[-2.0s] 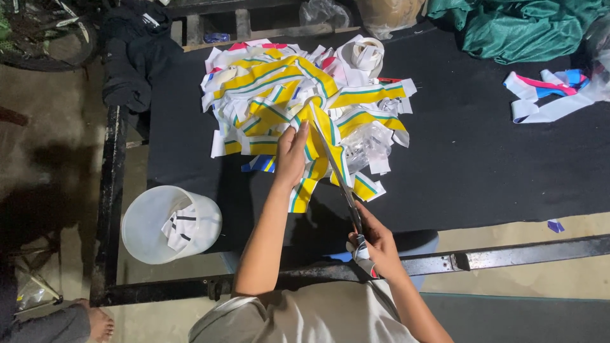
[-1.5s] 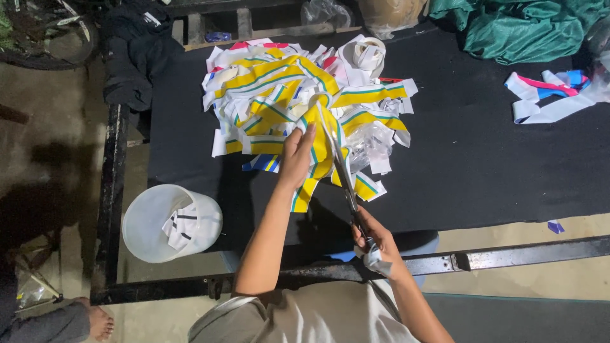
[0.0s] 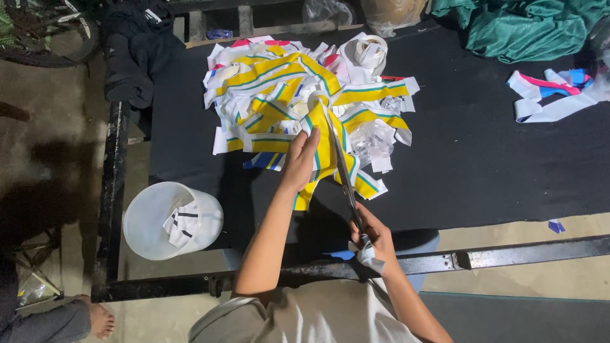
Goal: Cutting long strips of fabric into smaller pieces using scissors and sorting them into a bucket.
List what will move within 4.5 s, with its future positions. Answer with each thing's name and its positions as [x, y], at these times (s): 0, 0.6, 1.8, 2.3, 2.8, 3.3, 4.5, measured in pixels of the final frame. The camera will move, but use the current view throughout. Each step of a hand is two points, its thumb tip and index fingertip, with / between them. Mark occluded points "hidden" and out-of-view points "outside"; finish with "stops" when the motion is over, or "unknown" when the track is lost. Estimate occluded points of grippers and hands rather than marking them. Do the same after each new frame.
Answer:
large tailor scissors: [349, 191] [356, 194] [351, 189] [346, 192] [350, 191] [350, 192] [361, 201]
yellow fabric strip with teal and white edge: [321, 145] [329, 144] [326, 144] [319, 141] [324, 143] [324, 143] [305, 139]
left hand: [318, 127]/[324, 136] [336, 128]/[339, 120] [333, 134]/[336, 127] [315, 121]/[307, 107] [311, 126]/[310, 109] [306, 124]/[311, 108] [289, 121]/[288, 110]
right hand: [350, 232]/[353, 203] [356, 234]/[360, 199] [347, 233]/[354, 196] [345, 236]/[349, 198] [348, 231]/[352, 195] [350, 234]/[352, 196] [377, 245]/[371, 204]

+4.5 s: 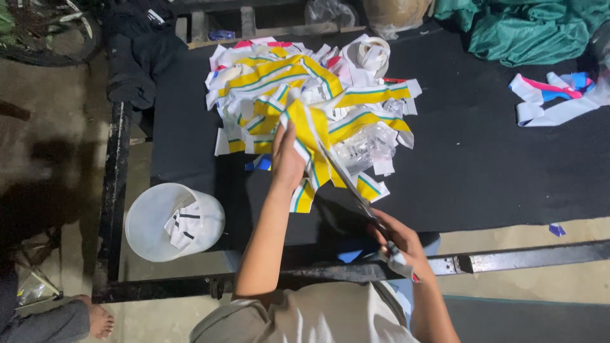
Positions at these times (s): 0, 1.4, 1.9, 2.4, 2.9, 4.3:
large tailor scissors: [362, 203] [427, 178] stops
yellow fabric strip with teal and white edge: [307, 141] [337, 198] [327, 154] [323, 146] [309, 153] [308, 162]
yellow fabric strip with teal and white edge: hidden [365, 186] [348, 154] [339, 146] [341, 151] [359, 160]
left hand: [290, 123]/[290, 112] [344, 191]/[343, 190] [317, 122]/[315, 121] [324, 177]/[309, 170] [312, 187]/[300, 174] [299, 197]/[289, 190]
right hand: [379, 248]/[373, 206] [348, 212]/[346, 207] [354, 131]/[354, 128] [351, 187]/[355, 170] [360, 190]/[363, 174] [368, 185]/[375, 176]

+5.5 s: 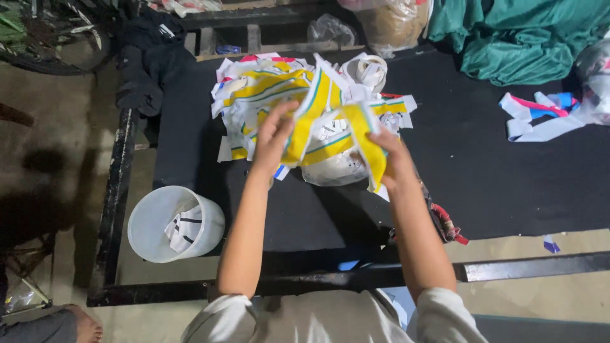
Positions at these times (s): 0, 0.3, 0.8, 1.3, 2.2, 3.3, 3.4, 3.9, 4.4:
large tailor scissors: [429, 202] [429, 202] [419, 186] [414, 186] [415, 188] [351, 200] [350, 200] [347, 202] [346, 196]
yellow fabric strip with teal and white edge: [305, 124] [309, 165] [308, 168] [307, 170] [302, 170] [311, 160] [312, 161] [319, 162] [325, 165]
yellow fabric strip with teal and white edge: [370, 148] [347, 170] [349, 176] [349, 176] [346, 177] [347, 174] [348, 175] [349, 180] [352, 188]
left hand: [295, 118]/[297, 98] [303, 164]/[299, 156] [314, 144]/[301, 146] [310, 126]/[306, 133] [319, 124]/[311, 139] [308, 119]/[307, 109] [310, 120]/[308, 106] [308, 132]/[299, 121] [316, 132]/[303, 129]
right hand: [361, 127]/[363, 111] [353, 177]/[358, 168] [423, 221]/[437, 208] [410, 223]/[427, 194] [423, 223]/[403, 218] [371, 250]/[361, 254] [370, 251]/[360, 254] [354, 241]/[345, 239] [351, 232]/[340, 228]

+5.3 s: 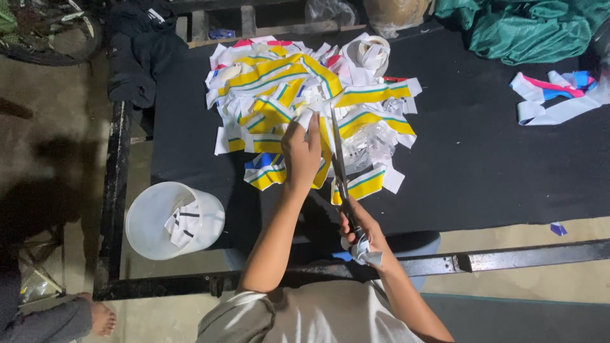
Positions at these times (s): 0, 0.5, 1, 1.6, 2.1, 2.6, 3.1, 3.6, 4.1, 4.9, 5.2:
left hand: [316, 117]/[320, 112] [320, 118]/[316, 99] [310, 116]/[311, 99] [313, 108]/[322, 106] [312, 109]/[322, 108] [308, 111]/[311, 110] [304, 111]/[304, 112] [306, 111]/[304, 115] [308, 113]/[306, 117] [314, 115]/[311, 121] [316, 119]/[311, 125]
right hand: [343, 238]/[345, 197] [337, 235]/[337, 196] [341, 229]/[336, 200] [343, 228]/[342, 194] [342, 227]/[342, 192] [342, 227]/[342, 192] [340, 226]/[341, 193] [340, 226]/[341, 197] [338, 223]/[336, 204] [336, 226]/[341, 198] [334, 229]/[340, 198]

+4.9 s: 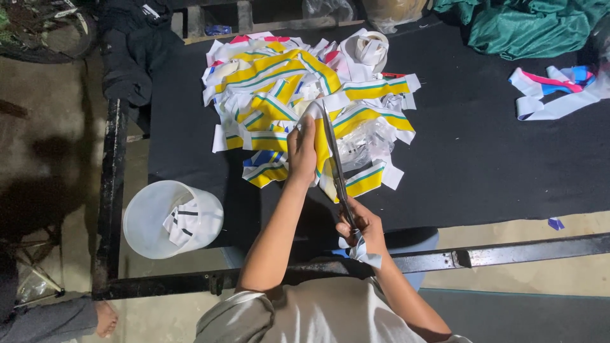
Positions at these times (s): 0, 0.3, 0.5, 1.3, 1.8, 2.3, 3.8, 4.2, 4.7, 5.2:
large tailor scissors: [340, 186] [341, 188] [343, 188] [344, 185] [343, 182] [343, 182] [420, 167] [406, 151] stops
yellow fabric strip with teal and white edge: [322, 151] [324, 154] [328, 155] [330, 158] [330, 157] [330, 156] [297, 171] [329, 193] [377, 153] [400, 166]
left hand: [312, 112]/[309, 118] [314, 115]/[310, 121] [319, 119]/[317, 125] [323, 128]/[326, 131] [323, 126]/[325, 129] [324, 129]/[327, 131] [290, 172]/[286, 171] [331, 202]/[327, 189] [288, 184]/[287, 178] [342, 209]/[335, 190]
right hand: [335, 223]/[340, 195] [333, 226]/[339, 195] [334, 222]/[335, 195] [333, 215]/[336, 193] [332, 210]/[335, 194] [330, 208]/[334, 194] [417, 198]/[451, 179] [340, 201]/[340, 197] [490, 125]/[483, 133] [446, 95]/[450, 104]

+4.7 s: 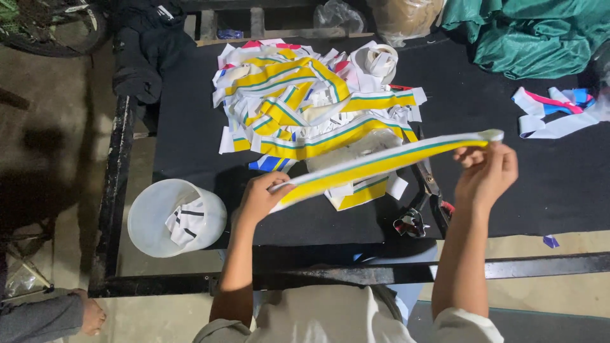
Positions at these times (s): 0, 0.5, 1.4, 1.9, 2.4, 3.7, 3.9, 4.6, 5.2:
yellow fabric strip with teal and white edge: [381, 162] [403, 176] [319, 80] [319, 80] [319, 80] [319, 80] [319, 80] [309, 95] [299, 98]
yellow fabric strip with teal and white edge: [360, 194] [360, 194] [363, 185] [351, 187] [327, 158] [332, 96] [331, 96] [321, 111] [295, 111]
left hand: [292, 189]/[291, 183] [344, 216]/[338, 197] [349, 204]/[342, 190] [305, 163]/[308, 165] [242, 135]/[240, 140] [257, 126]/[253, 114] [258, 118]/[252, 103] [297, 141]/[290, 132] [289, 144]/[279, 136]
right hand: [494, 140]/[487, 148] [452, 109]/[455, 117] [389, 178]/[387, 170] [392, 189]/[387, 197] [435, 172]/[422, 177] [412, 117]/[409, 109] [409, 112]/[408, 104] [341, 102]/[351, 73] [299, 58]/[303, 42]

